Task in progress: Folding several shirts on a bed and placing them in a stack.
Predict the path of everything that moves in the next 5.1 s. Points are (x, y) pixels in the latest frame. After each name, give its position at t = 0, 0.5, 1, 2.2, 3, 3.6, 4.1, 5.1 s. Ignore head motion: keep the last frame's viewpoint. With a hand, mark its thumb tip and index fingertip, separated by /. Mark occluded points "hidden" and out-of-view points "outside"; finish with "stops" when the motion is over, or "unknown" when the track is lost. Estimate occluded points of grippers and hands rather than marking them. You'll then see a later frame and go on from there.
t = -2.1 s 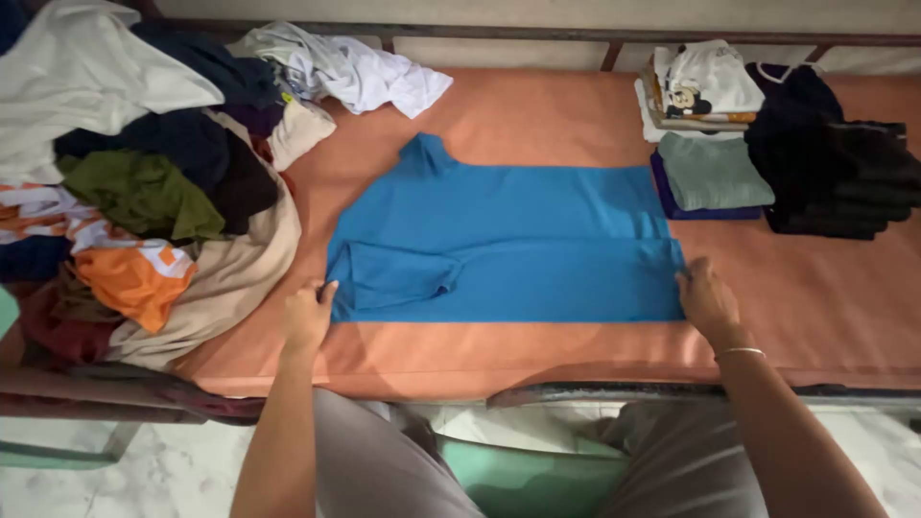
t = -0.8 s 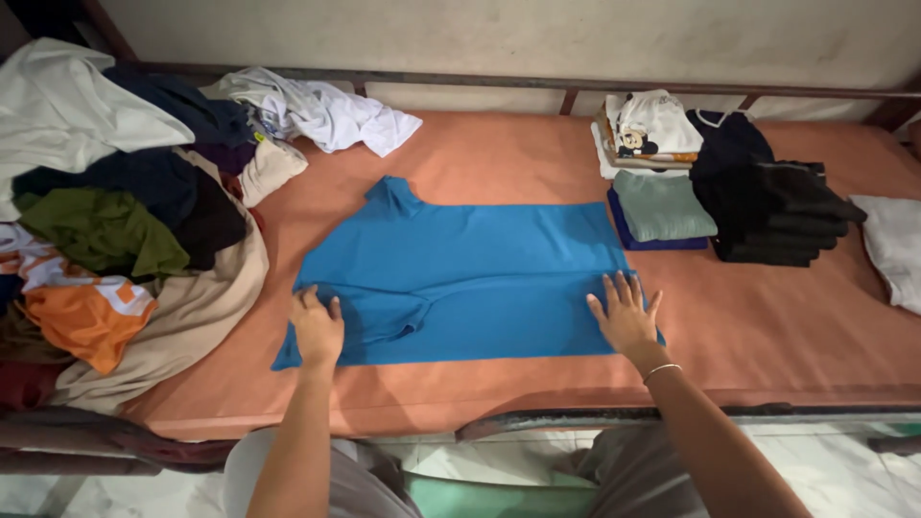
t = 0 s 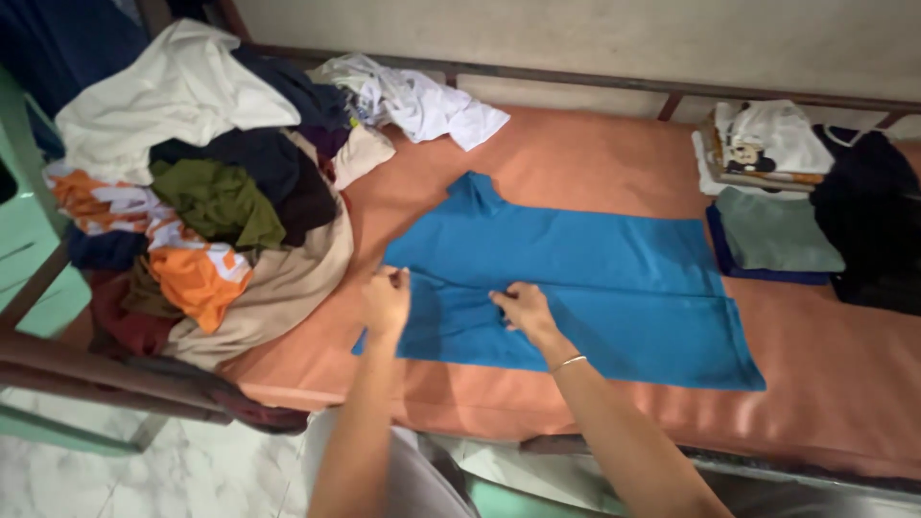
blue T-shirt: (554, 292) (551, 291) (543, 289) (556, 299) (557, 298) (549, 291) (547, 294) (553, 328)
left hand: (406, 269)/(399, 273) (412, 285)/(410, 267) (442, 301)/(439, 284) (415, 229)/(396, 236) (425, 208)/(405, 226) (419, 201)/(417, 193) (413, 190)/(422, 180) (378, 319)/(380, 313)
right hand: (490, 292)/(501, 304) (491, 300)/(489, 295) (558, 302)/(560, 291) (611, 280)/(616, 267) (617, 278)/(638, 257) (662, 250)/(664, 237) (700, 240)/(707, 221) (743, 361)/(741, 346)

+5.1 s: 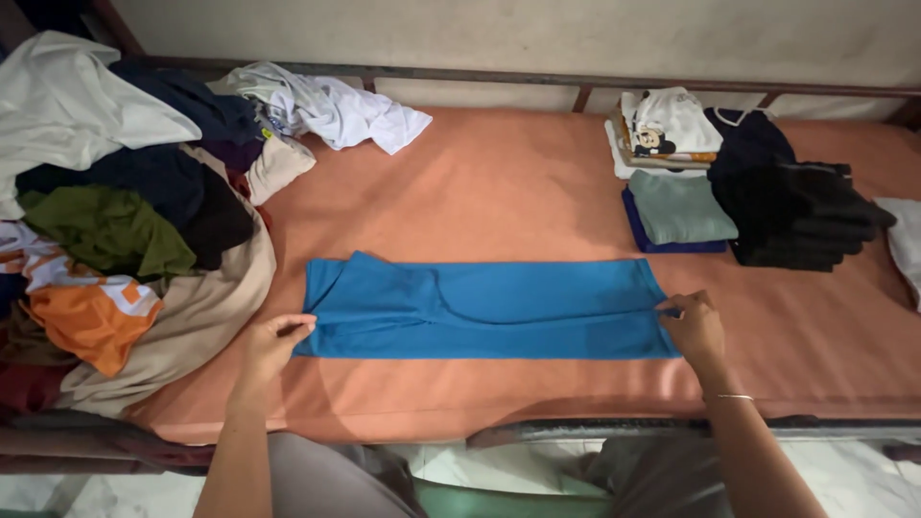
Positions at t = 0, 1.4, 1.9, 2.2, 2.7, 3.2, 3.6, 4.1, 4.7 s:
blue T-shirt: (486, 308) (492, 307) (489, 308) (489, 308) (489, 308) (489, 308) (489, 308) (489, 308) (523, 311)
left hand: (312, 324)/(315, 317) (336, 297)/(333, 286) (357, 288)/(327, 258) (349, 290)/(321, 263) (462, 285)/(455, 267) (500, 290)/(474, 261) (540, 305)/(518, 275) (538, 306)/(516, 276) (659, 334)/(638, 299)
right hand: (662, 317)/(660, 303) (455, 286)/(452, 282) (553, 304)/(570, 268) (639, 283)/(654, 266) (645, 269)/(658, 266) (596, 267)/(607, 248) (588, 285)/(587, 258) (646, 291)/(683, 272) (676, 296)/(677, 296)

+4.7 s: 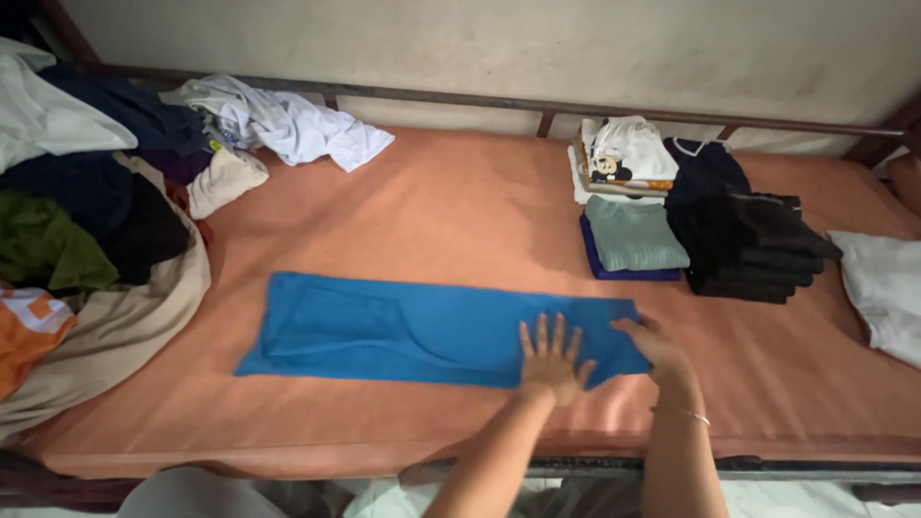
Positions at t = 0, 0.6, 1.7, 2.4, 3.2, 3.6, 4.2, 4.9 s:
blue T-shirt: (449, 332) (424, 329) (413, 323) stops
left hand: (592, 358)/(576, 322) (453, 289)/(472, 293) (458, 338)/(444, 329) (438, 350)/(427, 349) (467, 300)/(449, 291) (437, 301)/(421, 273) (479, 321)/(469, 294) (466, 307)/(443, 277)
right hand: (612, 320)/(617, 319) (481, 322)/(495, 290) (478, 321)/(475, 307) (468, 344)/(479, 306) (504, 292)/(532, 271) (514, 294)/(529, 276) (490, 313)/(495, 289) (529, 313)/(549, 295)

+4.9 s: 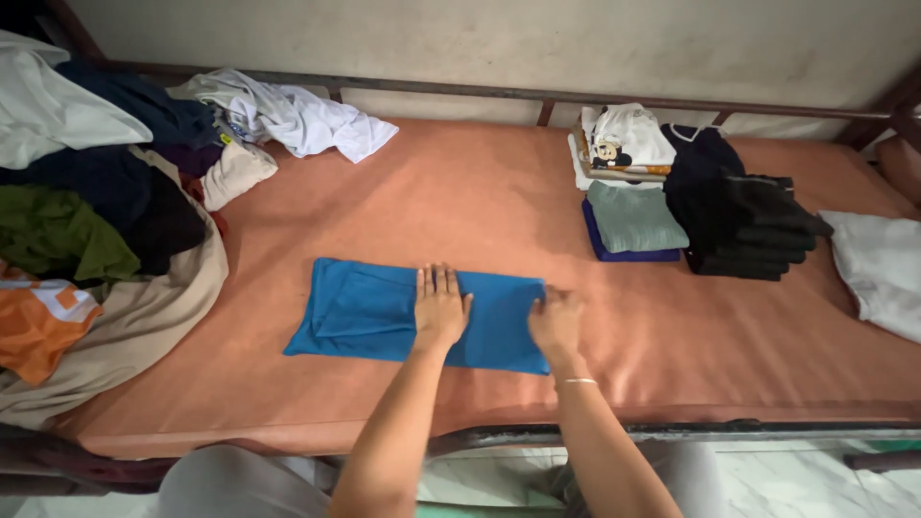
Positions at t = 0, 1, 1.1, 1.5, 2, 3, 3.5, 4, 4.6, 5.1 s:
blue T-shirt: (423, 315) (425, 321) (426, 320) (412, 322) (410, 327) (410, 327) (410, 327) (410, 327) (420, 318) (453, 293)
left hand: (473, 296)/(450, 266) (408, 291)/(426, 287) (365, 283)/(392, 290) (358, 295)/(365, 297) (391, 308)/(397, 288) (418, 313)/(407, 287) (395, 311)/(371, 286) (386, 355)/(361, 324) (367, 300)/(399, 320) (424, 259)/(426, 267)
right hand: (535, 301)/(554, 283) (414, 276)/(442, 251) (382, 293)/(408, 264) (399, 287)/(396, 273) (408, 314)/(415, 286) (420, 314)/(422, 286) (418, 314)/(434, 283) (432, 309)/(480, 280) (431, 305)/(431, 278) (460, 343)/(426, 327)

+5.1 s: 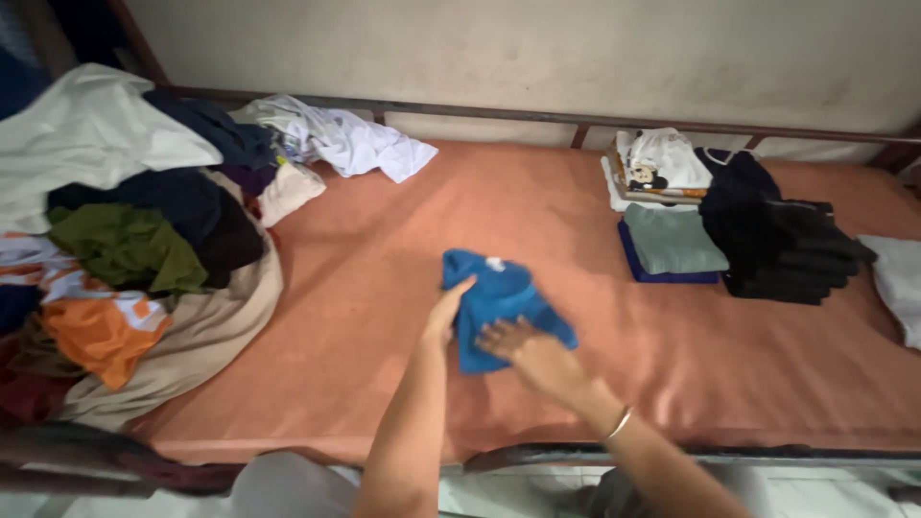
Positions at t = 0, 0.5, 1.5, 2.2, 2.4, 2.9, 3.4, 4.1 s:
blue T-shirt: (501, 308) (495, 327) (527, 317) (733, 326) (750, 322) (775, 314) (795, 314) (757, 399)
left hand: (474, 275)/(472, 281) (453, 281)/(433, 268) (566, 361)/(559, 328) (748, 394)/(741, 364) (773, 396)/(753, 360) (749, 400)/(736, 343) (743, 370)/(731, 337) (487, 289)/(469, 272)
right hand: (514, 358)/(480, 341) (502, 329)/(498, 306) (820, 399)/(824, 401) (824, 389)/(817, 394) (821, 387)/(815, 392) (819, 388)/(814, 393) (824, 391)/(816, 395) (802, 390)/(811, 396)

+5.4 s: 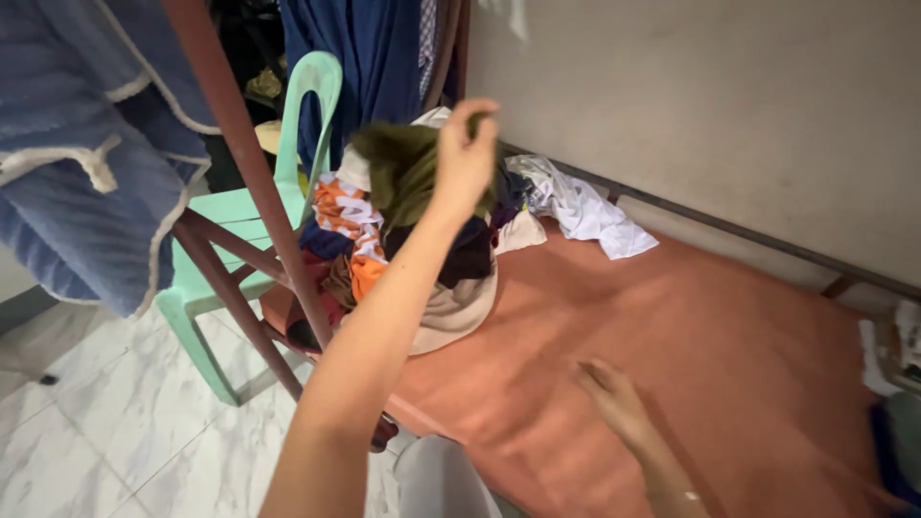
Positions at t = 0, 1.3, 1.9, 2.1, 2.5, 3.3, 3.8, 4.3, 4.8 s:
olive green shirt: (410, 170) (873, 428) (777, 358) (774, 347) (758, 408) outside (701, 424) (665, 382) (667, 380)
left hand: (491, 123)/(495, 106) (663, 325)/(652, 328) (621, 216)/(608, 210) (604, 215)/(593, 202) outside/(761, 404) (900, 507)/outside (532, 373)/(523, 367) (506, 389)/(492, 381) (519, 401)/(495, 393)
right hand: (583, 374)/(577, 363) outside outside outside outside/(893, 355) outside (600, 328)/(600, 317) (828, 513)/(843, 511) outside

